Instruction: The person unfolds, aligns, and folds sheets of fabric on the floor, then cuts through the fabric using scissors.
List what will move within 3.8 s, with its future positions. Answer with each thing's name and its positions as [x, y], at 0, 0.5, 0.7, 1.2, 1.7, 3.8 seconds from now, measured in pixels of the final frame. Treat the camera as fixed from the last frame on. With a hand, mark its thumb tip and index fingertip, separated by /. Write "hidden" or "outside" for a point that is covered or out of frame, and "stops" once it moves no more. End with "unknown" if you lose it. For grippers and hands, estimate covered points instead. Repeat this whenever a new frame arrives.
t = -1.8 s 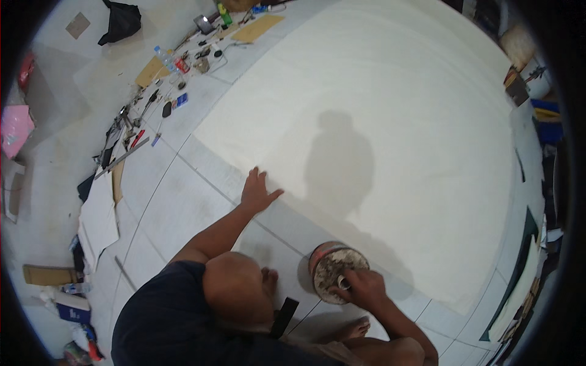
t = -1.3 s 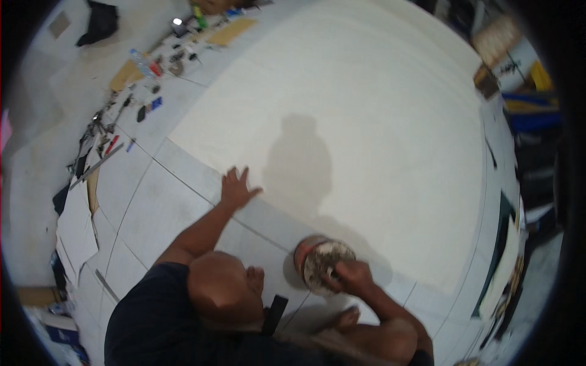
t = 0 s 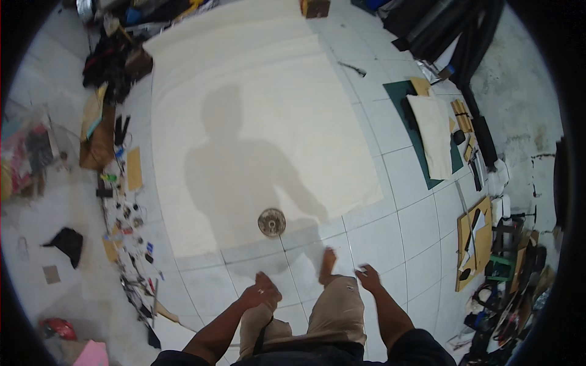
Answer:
left hand: [264, 292]/[259, 286] [250, 244]/[244, 248] [308, 218]/[303, 216] [361, 110]/[350, 117] [360, 70]/[359, 79] [370, 63]/[367, 67]
right hand: [350, 269]/[355, 264] [417, 269]/[414, 272] [445, 215]/[441, 218] [447, 131]/[446, 134] [409, 33]/[408, 37] [343, 40]/[340, 42]

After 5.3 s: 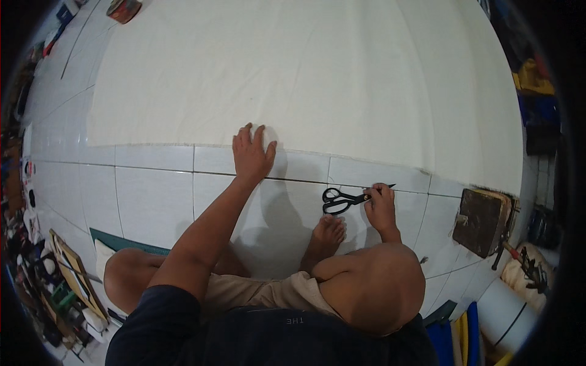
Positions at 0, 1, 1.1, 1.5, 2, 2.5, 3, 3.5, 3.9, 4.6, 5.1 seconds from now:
black scissors: [355, 199] [384, 220] [380, 218] [386, 225] [367, 225] [346, 204] [334, 183] [331, 182] [334, 169] [335, 150] [338, 142]
left hand: [274, 143]/[263, 127] [302, 160]/[300, 143] [299, 159]/[298, 143] [316, 155]/[322, 147] [319, 159]/[321, 155] [323, 157]/[323, 152] [327, 157]/[327, 154] [326, 157]/[327, 154] [327, 157]/[328, 154] [322, 162]/[325, 159] [322, 176]/[323, 157]
right hand: [371, 201]/[368, 192] [378, 187]/[391, 181] [369, 205]/[381, 205] [367, 227]/[378, 233] [358, 227]/[354, 229] [339, 220]/[334, 228] [325, 202]/[322, 213] [320, 201]/[321, 212] [321, 190]/[321, 203] [323, 166]/[324, 181] [327, 155]/[327, 174]

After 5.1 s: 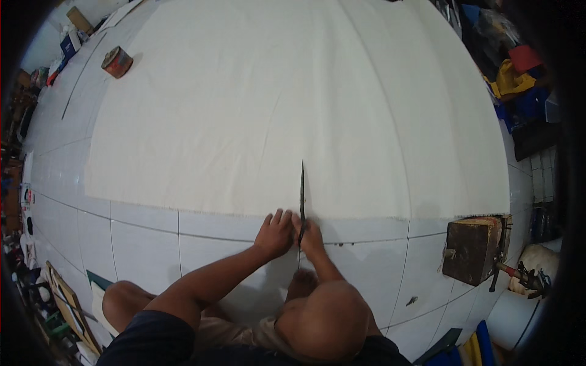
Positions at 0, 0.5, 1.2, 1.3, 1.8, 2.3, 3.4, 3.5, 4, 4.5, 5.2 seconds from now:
black scissors: [302, 203] [302, 194] [303, 167] [301, 160] [302, 154] [302, 123] [303, 76] [303, 77] [304, 80] [304, 71] [302, 45]
left hand: [293, 235]/[294, 217] [290, 237]/[291, 217] [293, 248]/[292, 219] [292, 249]/[292, 218] [298, 248]/[300, 215] [300, 250]/[301, 218] [300, 252]/[302, 219] [302, 244]/[303, 213] [302, 122]/[291, 104] [303, 131]/[292, 113] [302, 137]/[290, 120]
right hand: [295, 215]/[298, 232] [294, 207]/[298, 221] [295, 177]/[299, 195] [294, 168]/[297, 188] [293, 161]/[298, 180] [295, 128]/[299, 147] [295, 76]/[300, 91] [295, 77]/[300, 92] [297, 84]/[299, 104] [298, 75]/[301, 92] [296, 46]/[298, 60]

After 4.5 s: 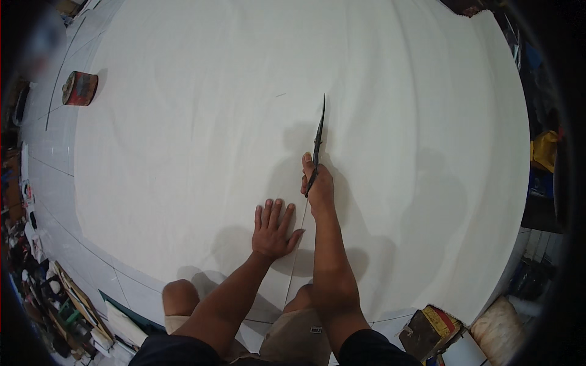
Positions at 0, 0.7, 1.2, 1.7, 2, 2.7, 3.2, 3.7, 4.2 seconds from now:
black scissors: [318, 145] [323, 90] [328, 62] [333, 54] [326, 53] [330, 22] outside outside outside
left hand: [301, 232]/[291, 206] [298, 235]/[288, 212] [299, 236]/[289, 212] [293, 168]/[280, 148] [298, 52]/[286, 35] [297, 59]/[287, 41] [298, 62]/[287, 44] [299, 65]/[287, 47] unknown
right hand: [307, 156]/[307, 179] [314, 93]/[313, 116] [318, 63]/[320, 85] [322, 57]/[326, 79] [318, 58]/[321, 80] [321, 25]/[325, 42] [324, 1]/[328, 19] outside outside

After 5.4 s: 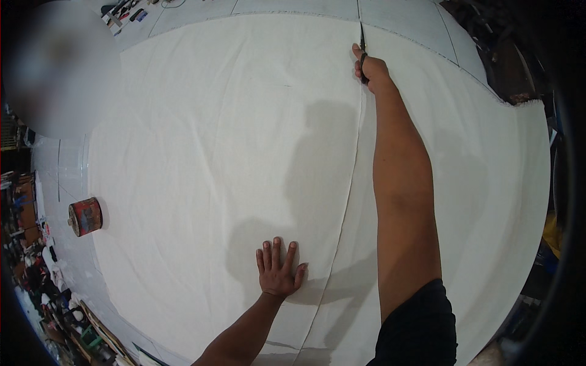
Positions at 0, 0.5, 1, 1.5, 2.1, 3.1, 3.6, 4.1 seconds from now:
black scissors: [363, 50] [389, 260] [348, 334] outside outside outside stops
large white fabric sheet: [444, 197] [444, 197] [444, 197] [444, 197] [444, 197] [407, 342] outside hidden
left hand: [303, 265]/[292, 244] [298, 262]/[288, 240] [301, 249]/[286, 226] outside/[215, 365] outside outside outside unknown
right hand: [352, 44]/[356, 63] [364, 268]/[370, 268] [335, 330]/[352, 329] [330, 363]/[342, 361] outside outside outside unknown

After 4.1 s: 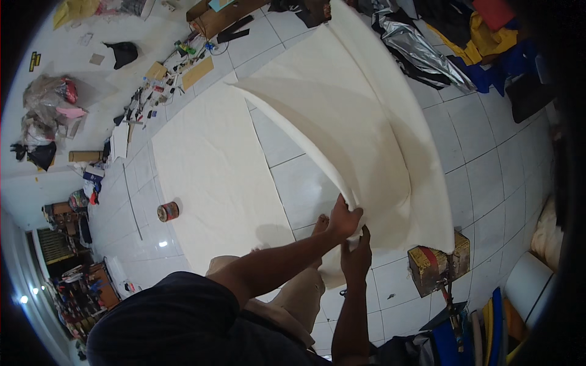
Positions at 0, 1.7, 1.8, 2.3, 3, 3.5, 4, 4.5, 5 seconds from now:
large white fabric sheet: [353, 128] [131, 204] [121, 205] [141, 185] [103, 224] [109, 251] [134, 225] [166, 210] [198, 195]
left hand: [359, 209]/[352, 194] [112, 138]/[125, 133] [105, 142]/[117, 137] [109, 155]/[122, 149] [91, 168]/[99, 166] [84, 179]/[91, 178] [117, 173]/[122, 172] [120, 222]/[124, 218] [157, 179]/[158, 179]
right hand: [345, 242]/[361, 229] [158, 303]/[163, 303] [148, 304]/[153, 303] [163, 303]/[173, 305] [132, 290]/[135, 290] [122, 285]/[124, 285] [148, 277]/[149, 278] [163, 262]/[164, 263] [179, 266]/[179, 268]

